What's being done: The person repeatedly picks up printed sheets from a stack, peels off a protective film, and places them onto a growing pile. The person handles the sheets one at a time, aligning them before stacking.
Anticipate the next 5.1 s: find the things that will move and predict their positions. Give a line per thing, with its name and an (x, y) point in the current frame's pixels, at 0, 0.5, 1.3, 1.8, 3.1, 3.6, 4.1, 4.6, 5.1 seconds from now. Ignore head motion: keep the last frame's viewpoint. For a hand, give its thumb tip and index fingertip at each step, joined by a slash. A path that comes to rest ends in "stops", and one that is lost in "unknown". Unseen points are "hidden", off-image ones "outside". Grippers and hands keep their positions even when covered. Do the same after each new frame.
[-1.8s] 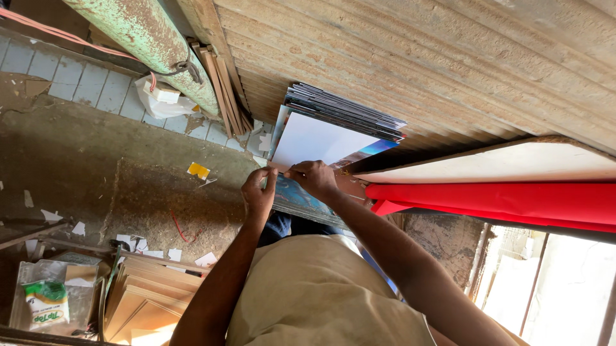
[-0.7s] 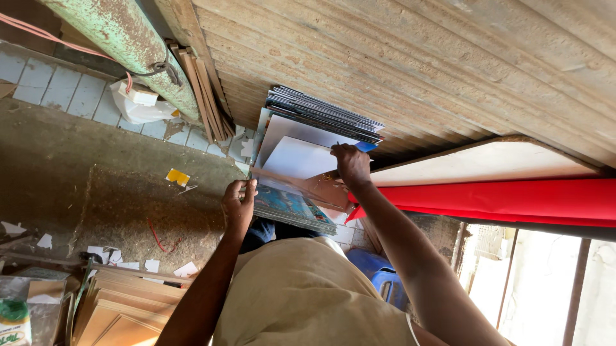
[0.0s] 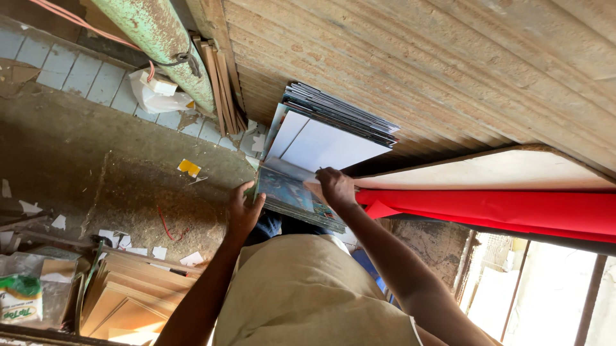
bunch of glossy printed sheets: (296, 204) (296, 203) (292, 197) (302, 197) (295, 187) (296, 184) (306, 198) stops
white-backed printed sheet: (294, 183) (298, 163) hidden hidden hidden hidden hidden hidden hidden
white-backed printed sheet: hidden hidden (289, 186) (305, 164) (326, 146) (326, 146) (326, 146) hidden hidden
white-backed printed sheet: hidden hidden hidden hidden (294, 181) (296, 176) (293, 164) (295, 152) (310, 141)
left hand: (265, 190)/(254, 177) (266, 191)/(257, 188) (269, 176)/(258, 182) (268, 184)/(258, 182) (273, 167)/(266, 166) (274, 166)/(267, 164) (268, 174)/(260, 173) (267, 175)/(261, 167) (269, 176)/(260, 174)
right hand: (310, 176)/(315, 172) (317, 149)/(320, 146) (295, 176)/(297, 175) (336, 160)/(338, 159) (298, 175)/(298, 175) (301, 166)/(302, 167) (311, 157)/(313, 153) (307, 139)/(310, 131) (308, 168)/(314, 167)

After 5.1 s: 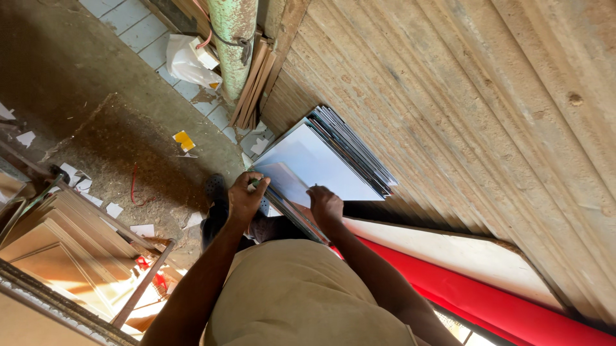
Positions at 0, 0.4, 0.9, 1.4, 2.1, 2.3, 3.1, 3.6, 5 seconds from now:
white-backed printed sheet: (289, 186) (306, 178) (323, 170) (323, 170) (323, 170) (323, 170) (323, 170) (323, 170) hidden
white-backed printed sheet: hidden hidden hidden (296, 201) (294, 203) (298, 202) (299, 203) (299, 202) (296, 171)
right hand: (306, 186)/(311, 188) (332, 177)/(336, 178) (292, 189)/(296, 182) (289, 184)/(292, 182) (295, 182)/(296, 177) (273, 174)/(269, 168) (269, 170)/(268, 169) (268, 168)/(268, 165) (322, 168)/(324, 167)

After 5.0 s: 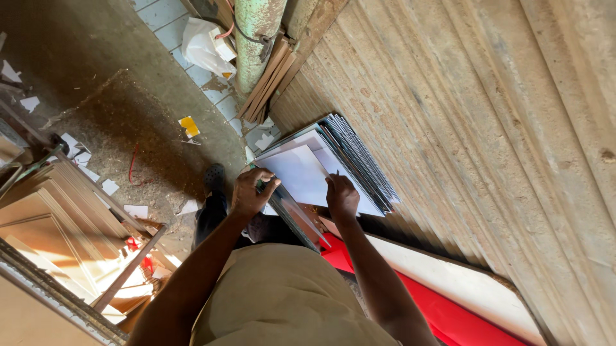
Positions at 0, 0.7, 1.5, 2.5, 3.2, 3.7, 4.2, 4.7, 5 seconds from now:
bunch of glossy printed sheets: (294, 216) (294, 217) (293, 210) (285, 207) (246, 193) (250, 200) (257, 202) (261, 202) (262, 203)
white-backed printed sheet: hidden hidden (300, 203) (295, 194) (284, 189) (275, 185) (287, 192) (293, 198) (294, 197)
left hand: (279, 182)/(271, 176) (286, 177)/(281, 169) (297, 171)/(292, 166) (300, 166)/(292, 164) (289, 170)/(283, 166) (290, 171)/(279, 161) (290, 170)/(279, 163) (292, 168)/(275, 169) (293, 169)/(274, 170)
right hand: (327, 176)/(329, 175) (329, 208)/(326, 200) (319, 206)/(321, 206) (319, 210)/(315, 208) unknown

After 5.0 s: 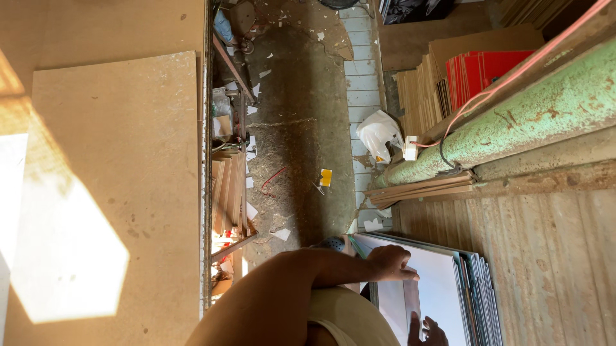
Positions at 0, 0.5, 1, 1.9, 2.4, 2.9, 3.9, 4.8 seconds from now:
bunch of glossy printed sheets: (371, 290) (385, 322) (384, 315) (387, 317) (376, 313) (383, 305) (384, 305) (386, 310)
white-backed printed sheet: (397, 306) (412, 300) (457, 327) hidden hidden hidden hidden hidden
white-backed printed sheet: hidden hidden (423, 312) (449, 329) hidden hidden hidden hidden
white-backed printed sheet: hidden hidden hidden (393, 312) (402, 287) (429, 297) stops
left hand: (418, 283)/(398, 271) (416, 284)/(404, 266) (400, 285)/(390, 271) (402, 286)/(402, 272) (390, 282)/(381, 271) (384, 271)/(389, 265) (400, 274)/(395, 265) (407, 282)/(401, 270)
right hand: (421, 311)/(426, 314) (432, 321)/(431, 329) (434, 332)/(434, 343) (421, 336)/(438, 340) (434, 314)/(432, 312) (406, 298)/(408, 296) (404, 293)/(400, 293) (415, 311)/(417, 312)

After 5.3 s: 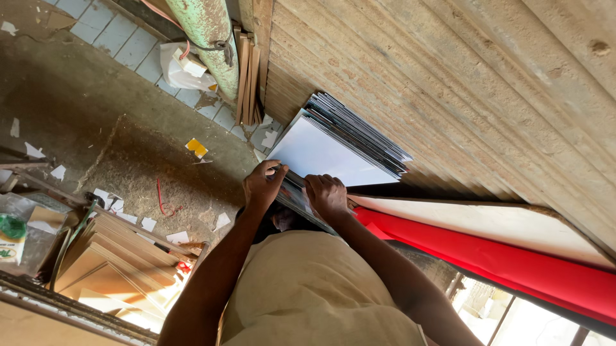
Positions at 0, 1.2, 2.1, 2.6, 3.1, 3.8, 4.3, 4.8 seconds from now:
right hand: (307, 182)/(309, 183) (305, 165)/(310, 174) (324, 159)/(324, 144) (304, 164)/(307, 161) (304, 157)/(307, 154) (296, 157)/(299, 153) (306, 152)/(306, 148) (290, 150)/(287, 143)

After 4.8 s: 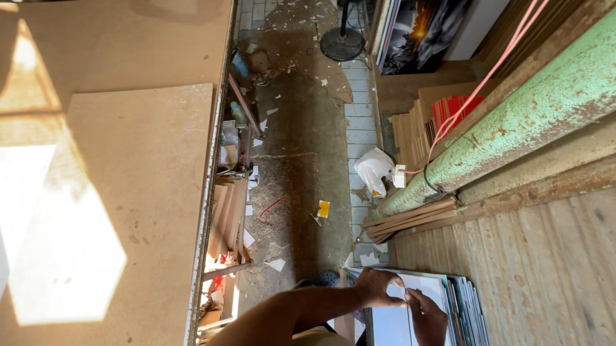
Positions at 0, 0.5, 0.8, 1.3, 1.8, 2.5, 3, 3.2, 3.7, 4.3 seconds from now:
bunch of glossy printed sheets: (368, 322) (368, 322) (368, 322) (368, 322) (368, 322) (368, 322) (368, 322) (368, 322) (376, 333) (364, 339)
white-backed printed sheet: (391, 323) (385, 323) (383, 319) (384, 329) (398, 329) (402, 321) (406, 317) (413, 320) (411, 334) (421, 340)
left hand: (407, 308)/(402, 287) (403, 309)/(394, 287) (401, 305)/(395, 286) (402, 301)/(396, 285) (416, 302)/(409, 292) (421, 304)/(415, 294) (425, 301)/(422, 292) (422, 302)/(431, 292) (400, 303)/(418, 296) (395, 302)/(395, 290)
right hand: (407, 296)/(409, 290) (402, 293)/(402, 290) (398, 289)/(397, 287) (400, 291)/(399, 288) (420, 323)/(424, 322) (416, 318)/(419, 322) (419, 315)/(419, 320) (432, 319)/(431, 322) outside outside

